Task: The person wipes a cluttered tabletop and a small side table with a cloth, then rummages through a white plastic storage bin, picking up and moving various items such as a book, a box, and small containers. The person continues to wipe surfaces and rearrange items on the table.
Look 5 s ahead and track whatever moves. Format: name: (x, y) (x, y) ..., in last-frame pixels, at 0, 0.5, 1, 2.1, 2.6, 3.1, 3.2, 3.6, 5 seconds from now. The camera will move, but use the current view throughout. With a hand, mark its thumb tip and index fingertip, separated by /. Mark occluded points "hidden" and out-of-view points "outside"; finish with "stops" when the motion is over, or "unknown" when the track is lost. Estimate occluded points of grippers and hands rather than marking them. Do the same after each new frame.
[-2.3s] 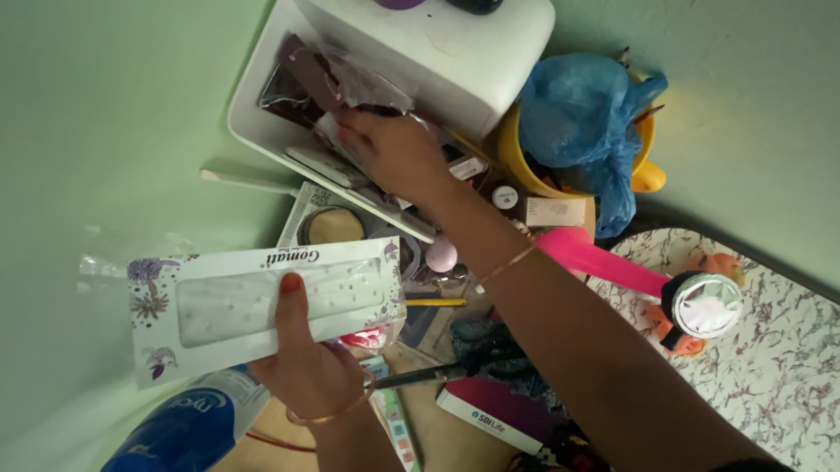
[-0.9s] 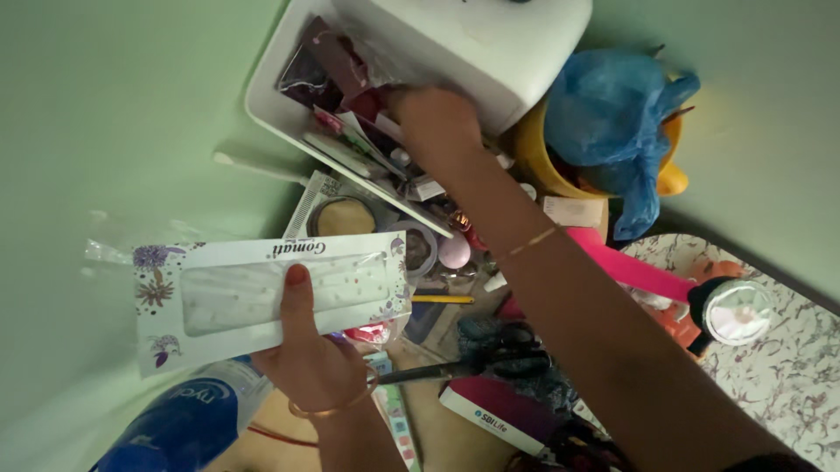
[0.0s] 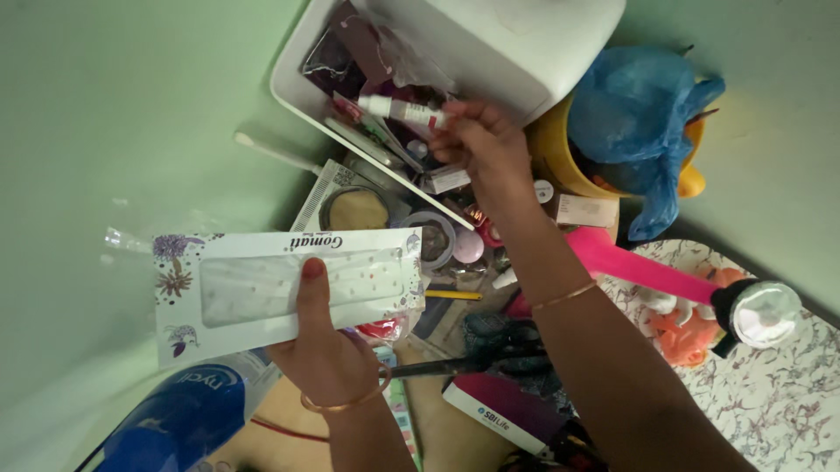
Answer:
white floral Gomati box: (289, 292) (288, 295) (253, 271) (277, 301) (281, 288) (285, 286) (288, 288) (295, 290) (392, 81)
red item in clear plastic packet: (382, 328) (379, 331) (356, 313) (372, 337) (376, 327) (376, 326) (378, 329) (388, 328) hidden
small white ointment tube: (403, 111) (379, 98) (408, 111) stops
long white medicine carton: (449, 180) (449, 180) (449, 179) (387, 75) (401, 138) (395, 78) stops
left hand: (311, 268)/(291, 254) (311, 273)/(279, 256) (286, 251)/(260, 235) (311, 285)/(277, 268) (306, 266)/(274, 248) (309, 271)/(287, 257) (317, 274)/(294, 257) (326, 271)/(291, 252) (442, 96)/(385, 56)
right hand: (454, 119)/(451, 106) (401, 126)/(401, 99) (470, 168)/(454, 146) (411, 106)/(415, 76) (456, 173)/(455, 169) (415, 123)/(414, 102) (433, 130)/(432, 112) (452, 162)/(457, 144) (433, 138)/(450, 35)

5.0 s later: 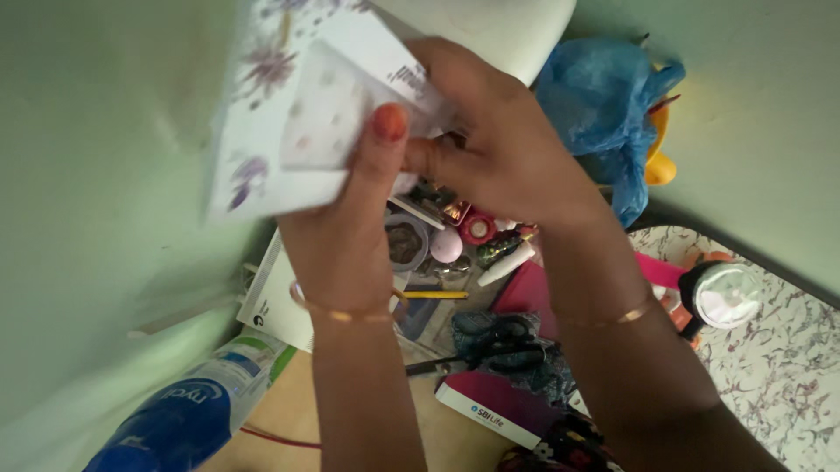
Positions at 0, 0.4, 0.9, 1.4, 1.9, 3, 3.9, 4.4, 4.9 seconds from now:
white floral Gomati box: (328, 111) (335, 26) (407, 11) (356, 34) (359, 15) (353, 31) stops
red item in clear plastic packet: hidden (388, 141) (287, 110) (321, 124) (324, 122) (320, 127) (322, 139) stops
dark medicine bottle with white cap: (518, 192) (518, 192) (518, 192) (518, 192) (518, 192) hidden (460, 152) hidden hidden
left hand: (388, 117)/(337, 80) (357, 114)/(302, 56) (299, 146)/(243, 134) (334, 144)/(214, 136) (338, 134)/(235, 122) (329, 145)/(224, 117) (331, 151)/(228, 126) (327, 145)/(223, 126) (327, 144)/(225, 127)
right hand: (392, 154)/(397, 55) (398, 88)/outside (427, 58)/(443, 29) (393, 84)/(404, 48) (404, 71)/(403, 56) (506, 201)/(499, 188) (460, 163)/(451, 133) outside outside

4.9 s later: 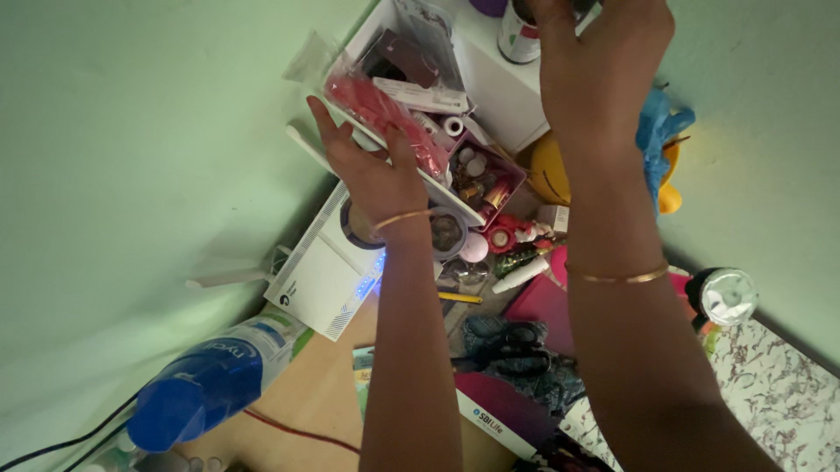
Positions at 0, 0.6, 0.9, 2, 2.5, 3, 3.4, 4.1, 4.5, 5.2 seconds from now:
dark medicine bottle with white cap: hidden (545, 153) (509, 165) (479, 148) (479, 148) (473, 147) (517, 202) (487, 278) (452, 275) (455, 274)
left hand: (393, 128)/(317, 101) (392, 126)/(312, 96) (388, 125)/(309, 97) (441, 247)/(387, 212) (441, 279)/(401, 226) (450, 273)/(391, 220) (481, 305)/(482, 281) (470, 310)/(469, 293) (456, 307)/(452, 288) (505, 292)/(483, 264)
right hand: outside (521, 172)/(561, 124) (483, 169)/(508, 141) (465, 255)/(480, 227) (508, 225)/(525, 200) (470, 150)/(477, 125) (509, 209)/(524, 186) (491, 304)/(487, 271) (454, 294)/(450, 267) (543, 245)/(523, 228)

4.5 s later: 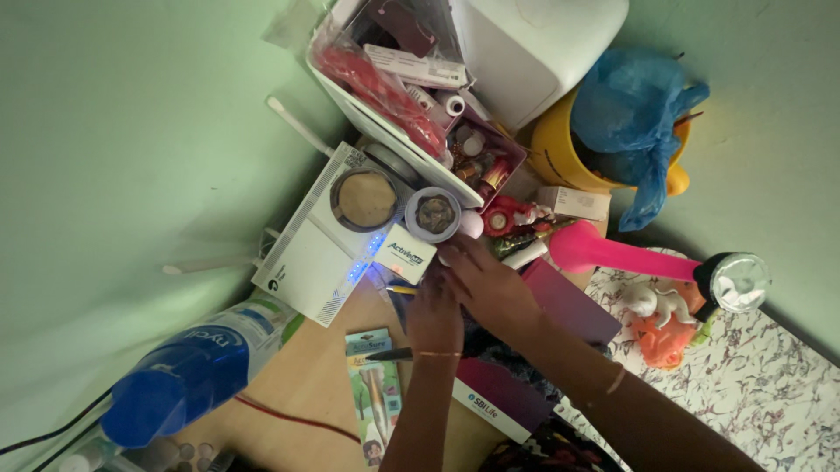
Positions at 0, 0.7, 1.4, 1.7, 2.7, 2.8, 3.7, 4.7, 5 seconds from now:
gold and red lipstick: (495, 176) (495, 176) (495, 176) (495, 176) (495, 176) (495, 176) (495, 176) (495, 173) (526, 180)
left hand: (449, 291)/(446, 271) (500, 276)/(479, 248) (530, 271)/(493, 238) (529, 266)/(496, 227) (504, 297)/(497, 284) (502, 301)/(499, 290) (513, 295)/(498, 261) (514, 297)/(498, 261) (527, 301)/(514, 258)
right hand: (448, 278)/(445, 251) (541, 229)/(522, 211) (514, 214)/(502, 199) (537, 226)/(526, 205) (504, 273)/(492, 244) (505, 272)/(491, 243) (525, 249)/(521, 231) (496, 181)/(487, 152) (516, 184)/(517, 170)

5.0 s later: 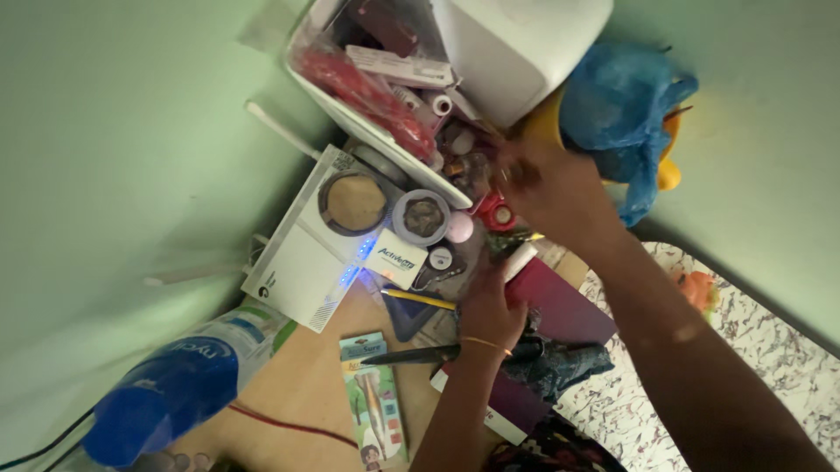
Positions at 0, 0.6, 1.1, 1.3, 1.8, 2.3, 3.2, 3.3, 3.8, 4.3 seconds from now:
gold and red lipstick: (516, 173) (481, 226) stops
small bottle with orange cap: hidden hidden (459, 167) (484, 181) (471, 174) (472, 201) (473, 254) (469, 247) stops
left hand: (522, 297)/(507, 253) (520, 291)/(493, 257) (535, 289)/(487, 262) (538, 291)/(489, 262) (544, 299)/(488, 264) (547, 305)/(488, 265) (535, 303)/(504, 259) (545, 306)/(488, 264) (540, 304)/(487, 264) (534, 285)/(515, 275)
right hand: (506, 178)/(506, 163) (494, 242)/(481, 208) (456, 173)/(453, 165) (510, 187)/(500, 174) (486, 192)/(487, 184) (470, 189)/(451, 179) (482, 266)/(478, 247) (497, 219)/(494, 206) (472, 155)/(466, 145) (514, 199)/(517, 178)

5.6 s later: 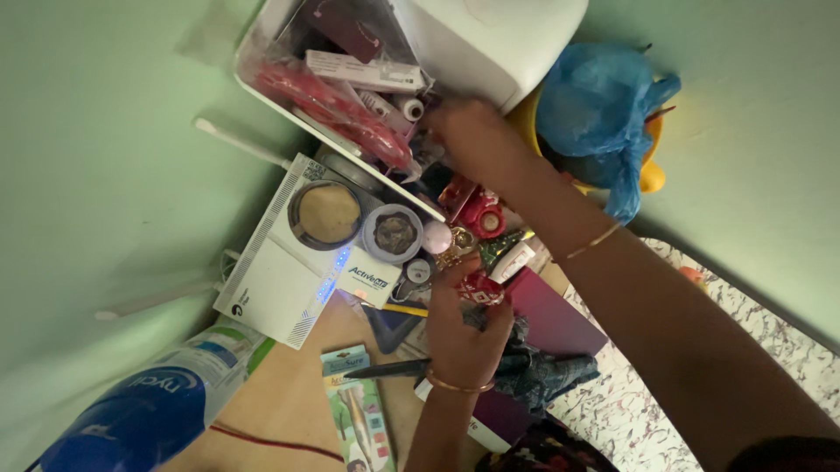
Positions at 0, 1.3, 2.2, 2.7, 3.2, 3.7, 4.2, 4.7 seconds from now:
red and white patterned bangle: (480, 288) (475, 285) (484, 269) (501, 196) (558, 127) (483, 232) (330, 91) hidden
gold beaded bracelet: (453, 256) (448, 246) (452, 239) (497, 229) (484, 229) hidden hidden hidden
left hand: (504, 301)/(474, 264) (494, 297)/(462, 249) (506, 275)/(466, 230) (514, 270)/(489, 232) (450, 285)/(438, 246) (498, 258)/(489, 234) (506, 315)/(494, 301) (488, 317)/(471, 290)
right hand: (442, 146)/(431, 132) (444, 180)/(438, 171) (478, 174)/(455, 145) (512, 193)/(498, 163) (580, 101)/(554, 91) (478, 228)/(446, 212) (338, 79)/(326, 39) (454, 173)/(447, 169)

